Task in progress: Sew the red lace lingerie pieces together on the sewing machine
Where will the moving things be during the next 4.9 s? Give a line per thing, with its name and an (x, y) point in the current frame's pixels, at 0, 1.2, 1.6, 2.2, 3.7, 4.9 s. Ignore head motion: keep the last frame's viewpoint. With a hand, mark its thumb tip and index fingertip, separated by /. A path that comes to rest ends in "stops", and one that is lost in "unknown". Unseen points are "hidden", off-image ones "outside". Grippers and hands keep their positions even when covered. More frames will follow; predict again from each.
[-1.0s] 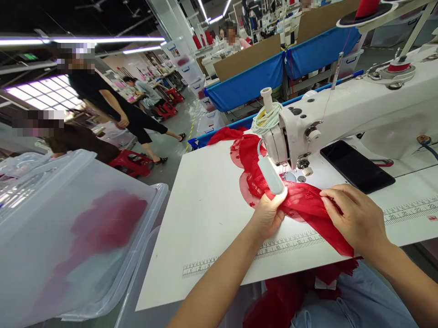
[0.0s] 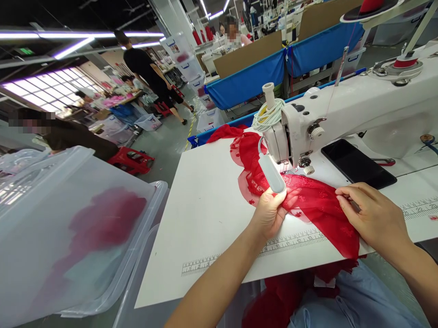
red lace lingerie piece: (312, 204) (319, 209) (318, 210) (301, 205) (309, 208) (302, 208)
red-handled thread snips: (385, 162) (400, 174) (404, 220) (343, 202) (327, 190) (315, 210)
left hand: (292, 187)/(287, 188) (275, 200)/(281, 197) (285, 201)/(295, 203) (294, 194)/(283, 211) (304, 209)/(295, 210) (301, 202)/(301, 206)
right hand: (343, 194)/(337, 195) (386, 177)/(395, 170) (404, 225)/(382, 222) (328, 206)/(324, 201) (312, 187)/(317, 197) (313, 213)/(299, 194)

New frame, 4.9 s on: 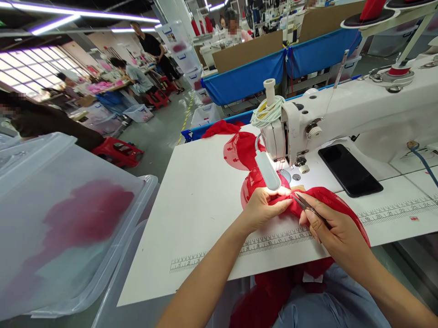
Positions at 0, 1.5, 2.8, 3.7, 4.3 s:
red lace lingerie piece: (296, 206) (292, 206) (306, 211) (300, 227) (295, 218)
red-handled thread snips: (308, 208) (304, 208) (337, 209) (340, 190) (340, 190)
metal awl with dark cord: (413, 148) (413, 148) (413, 148) (437, 147) (357, 243)
left hand: (295, 200)/(294, 204) (290, 193)/(269, 210) (293, 196)/(275, 205) (284, 193)/(276, 202) (288, 189)/(291, 193)
right hand: (306, 211)/(293, 192) (305, 214)/(290, 195) (323, 200)/(322, 198) (430, 143)/(424, 144) (358, 242)/(347, 248)

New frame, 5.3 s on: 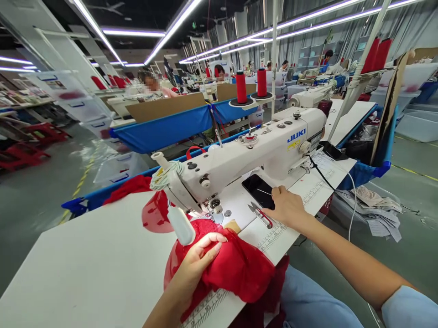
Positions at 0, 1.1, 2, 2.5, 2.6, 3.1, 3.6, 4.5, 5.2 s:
red lace lingerie piece: (231, 262) (232, 265) (232, 263) (233, 253) (232, 253) (226, 262) (222, 264) (218, 265) (223, 259)
black smartphone: (260, 190) (291, 186) (293, 183) stops
metal awl with dark cord: (271, 193) (303, 179) (244, 237) (237, 231) (238, 215) (227, 236) hidden hidden (213, 233)
left hand: (224, 242)/(223, 244) (225, 238)/(219, 252) (223, 247)/(225, 224) (218, 245)/(222, 225) (214, 239)/(217, 221) (218, 240)/(221, 229) (216, 239)/(218, 231) (215, 239)/(215, 231) (201, 235)/(207, 222)
right hand: (263, 208)/(272, 195) (295, 193)/(291, 180) (238, 239)/(239, 234) (231, 215)/(237, 219) (235, 211)/(237, 207) (225, 232)/(228, 229) (238, 246)/(220, 241) (235, 243)/(216, 238) (223, 227)/(235, 239)

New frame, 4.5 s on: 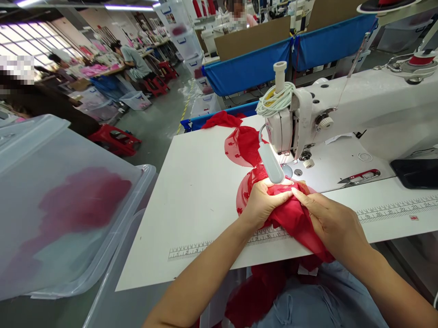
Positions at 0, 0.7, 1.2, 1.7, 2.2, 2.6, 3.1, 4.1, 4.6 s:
red lace lingerie piece: (293, 215) (300, 213) (306, 221) (298, 217) (297, 218) (298, 218) (298, 218) (297, 217) (293, 216)
metal awl with dark cord: hidden (316, 188) (317, 190) hidden hidden hidden hidden hidden (310, 213)
left hand: (297, 192)/(295, 184) (281, 182)/(287, 172) (301, 193)/(296, 198) (296, 188)/(295, 194) (298, 190)/(296, 195) (298, 189)/(297, 196) (296, 188)/(295, 196) (297, 188)/(292, 199) (298, 187)/(292, 200)
right hand: (315, 206)/(293, 191) (308, 185)/(317, 202) (308, 187)/(317, 204) (317, 201)/(300, 187) (314, 201)/(297, 190) (311, 199)/(295, 188) (314, 200)/(294, 190) (313, 201)/(296, 190) (306, 198)/(297, 191)

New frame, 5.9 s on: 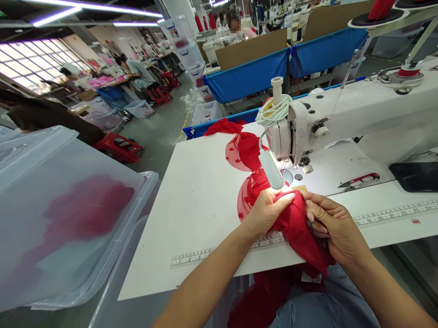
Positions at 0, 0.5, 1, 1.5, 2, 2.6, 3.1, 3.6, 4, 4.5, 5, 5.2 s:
red lace lingerie piece: (295, 221) (305, 226) (304, 230) (305, 237) (312, 235) (311, 271) (312, 294) (317, 263) (317, 257) (317, 259) (311, 249) (311, 253)
metal awl with dark cord: (311, 215) (336, 195) (322, 200) (321, 215) hidden hidden hidden (362, 264) (350, 244) (386, 249) outside (416, 222)
left hand: (298, 193)/(293, 205) (298, 194)/(297, 204) (302, 198)/(301, 205) (306, 206)/(293, 216) (305, 209)/(304, 214) (298, 281)/(289, 293) (315, 270)/(304, 276) (304, 232)/(302, 231) (309, 224)/(310, 219) (300, 219)/(297, 221) (292, 210)/(284, 211) (293, 210)/(285, 214)
right hand: (305, 202)/(299, 197) (322, 192)/(316, 192) (312, 193)/(313, 205) (325, 201)/(323, 213) (368, 246)/(361, 241) (329, 242)/(329, 248) outside (326, 228)/(320, 215) (322, 214)/(311, 206) (331, 213)/(328, 216) outside (398, 214)/(389, 196)

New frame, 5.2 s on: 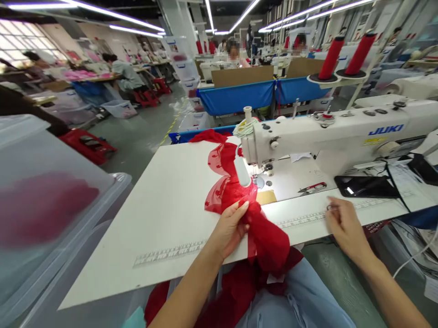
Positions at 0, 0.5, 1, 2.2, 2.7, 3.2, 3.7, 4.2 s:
red lace lingerie piece: (264, 237) (263, 232) (263, 234) (259, 229) (259, 233) (259, 247) (262, 239) (265, 234)
metal awl with dark cord: (331, 210) (400, 170) (392, 151) (378, 152) (375, 154) (366, 161) hidden hidden
left hand: (253, 202)/(249, 209) (252, 208)/(246, 213) (252, 209)/(248, 214) (250, 207)/(246, 215) (248, 205)/(246, 215) (261, 226)/(262, 223) (255, 217)/(257, 213) (246, 206)/(249, 211)
right hand: (330, 209)/(328, 197) (394, 173)/(379, 169) (392, 142)/(386, 144) (370, 163)/(377, 139) (359, 167)/(379, 139) (266, 206)/(257, 214) (259, 222)/(264, 220) (276, 207)/(275, 214)

